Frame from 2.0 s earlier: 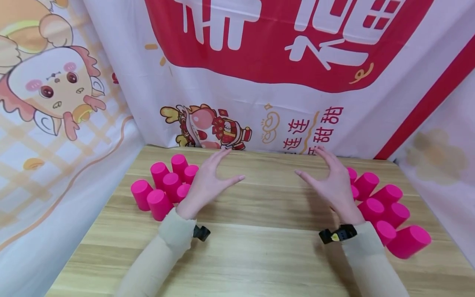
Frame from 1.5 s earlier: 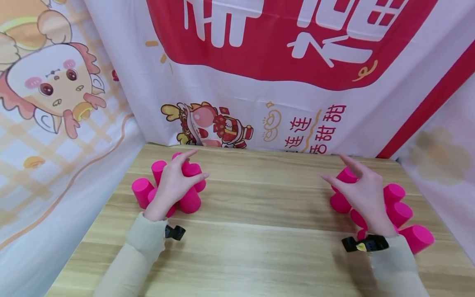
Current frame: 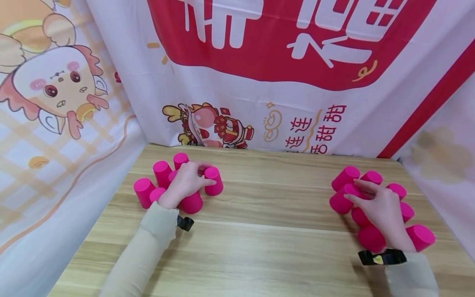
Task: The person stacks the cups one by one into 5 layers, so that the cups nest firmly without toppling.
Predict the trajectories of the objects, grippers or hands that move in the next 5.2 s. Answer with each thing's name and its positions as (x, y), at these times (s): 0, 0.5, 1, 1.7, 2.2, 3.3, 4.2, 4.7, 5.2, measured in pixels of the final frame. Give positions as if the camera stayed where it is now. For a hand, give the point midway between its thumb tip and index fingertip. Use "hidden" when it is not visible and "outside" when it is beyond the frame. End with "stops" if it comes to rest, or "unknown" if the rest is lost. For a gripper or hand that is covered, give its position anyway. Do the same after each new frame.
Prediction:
pink plastic cup: (213, 181) (227, 171) (240, 176) (238, 163) stops
pink plastic cup: (344, 199) (344, 200) (344, 200) (343, 198) (344, 198) (314, 176) (267, 168) (259, 163) (257, 164)
left hand: (211, 173) (222, 163) (236, 168) (236, 155) (236, 155) (236, 154) (236, 154) (217, 167) (192, 181)
right hand: (347, 186) (346, 186) (346, 186) (346, 186) (346, 187) (316, 167) (268, 158) (258, 156) (255, 155)

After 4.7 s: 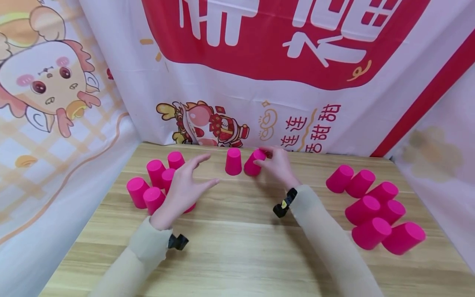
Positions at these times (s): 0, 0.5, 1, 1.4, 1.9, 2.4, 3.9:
pink plastic cup: (189, 206) (189, 206) (182, 197) (184, 198) (192, 199) (194, 198) hidden
left hand: (212, 166) (187, 180) (181, 186) (183, 187) (190, 188) (190, 191) unknown
right hand: (253, 155) (251, 154) (248, 153) (247, 153) (254, 149) (281, 147) (341, 165)

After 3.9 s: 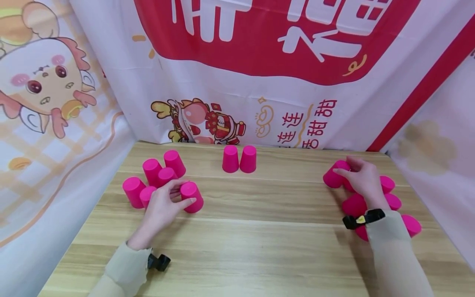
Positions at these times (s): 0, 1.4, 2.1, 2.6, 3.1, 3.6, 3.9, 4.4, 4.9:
pink plastic cup: hidden (261, 179) (272, 150) (265, 159) stops
pink plastic cup: (335, 174) (334, 174) (335, 174) (335, 174) (335, 174) (324, 160) (313, 155) (296, 155) (285, 161)
right hand: (337, 160) (335, 163) (335, 162) (336, 163) (335, 163) (327, 149) (316, 145) (297, 145) (284, 152)

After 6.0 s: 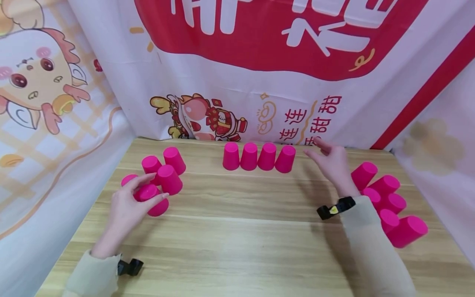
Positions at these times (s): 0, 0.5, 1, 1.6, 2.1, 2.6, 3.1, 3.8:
pink plastic cup: (364, 175) (364, 175) (364, 175) (359, 175) (354, 156) (337, 154) (318, 159) (306, 163)
pink plastic cup: (154, 200) (157, 203) (158, 203) (158, 204) (158, 203) (159, 201) (162, 201) (171, 201)
left hand: (157, 183) (155, 188) (157, 190) (157, 193) (157, 191) (157, 189) (160, 188) (167, 191)
right hand: (306, 143) (357, 138) (367, 154) (360, 162) (354, 144) (336, 142) (316, 147) (304, 152)

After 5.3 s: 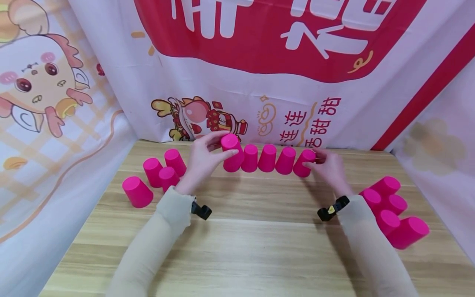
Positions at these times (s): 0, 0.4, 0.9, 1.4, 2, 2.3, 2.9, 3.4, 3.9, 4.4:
pink plastic cup: (232, 148) (239, 137) stops
pink plastic cup: (370, 200) (370, 200) (370, 200) (370, 200) (370, 200) (358, 202) (357, 203) (354, 203) (353, 199) (349, 169)
left hand: (229, 139) (236, 127) (242, 127) (241, 126) (235, 125) (226, 125) (186, 144) (164, 166) (165, 170) (167, 172)
right hand: (304, 154) (307, 154) (328, 154) (352, 167) (363, 186) (363, 189) (359, 192) (356, 194) (355, 189) (353, 161)

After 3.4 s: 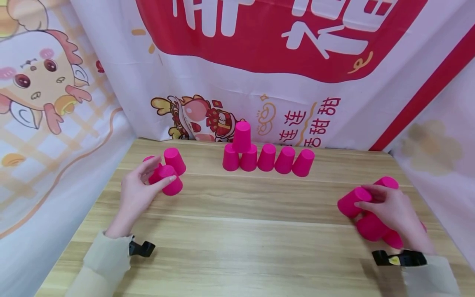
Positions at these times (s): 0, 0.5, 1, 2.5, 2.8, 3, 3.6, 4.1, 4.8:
pink plastic cup: (354, 202) (353, 198) (349, 169) (302, 142) stops
pink plastic cup: (170, 180) (170, 181) (172, 181) (173, 181) (174, 182) (173, 181) (181, 180) (192, 177) (214, 168)
left hand: (164, 165) (164, 169) (166, 171) (168, 172) (169, 172) (168, 172) (177, 170) (189, 167) (209, 157)
right hand: (354, 194) (354, 189) (352, 161) (300, 131) (300, 131) (302, 132) (320, 138) (341, 147) (379, 163)

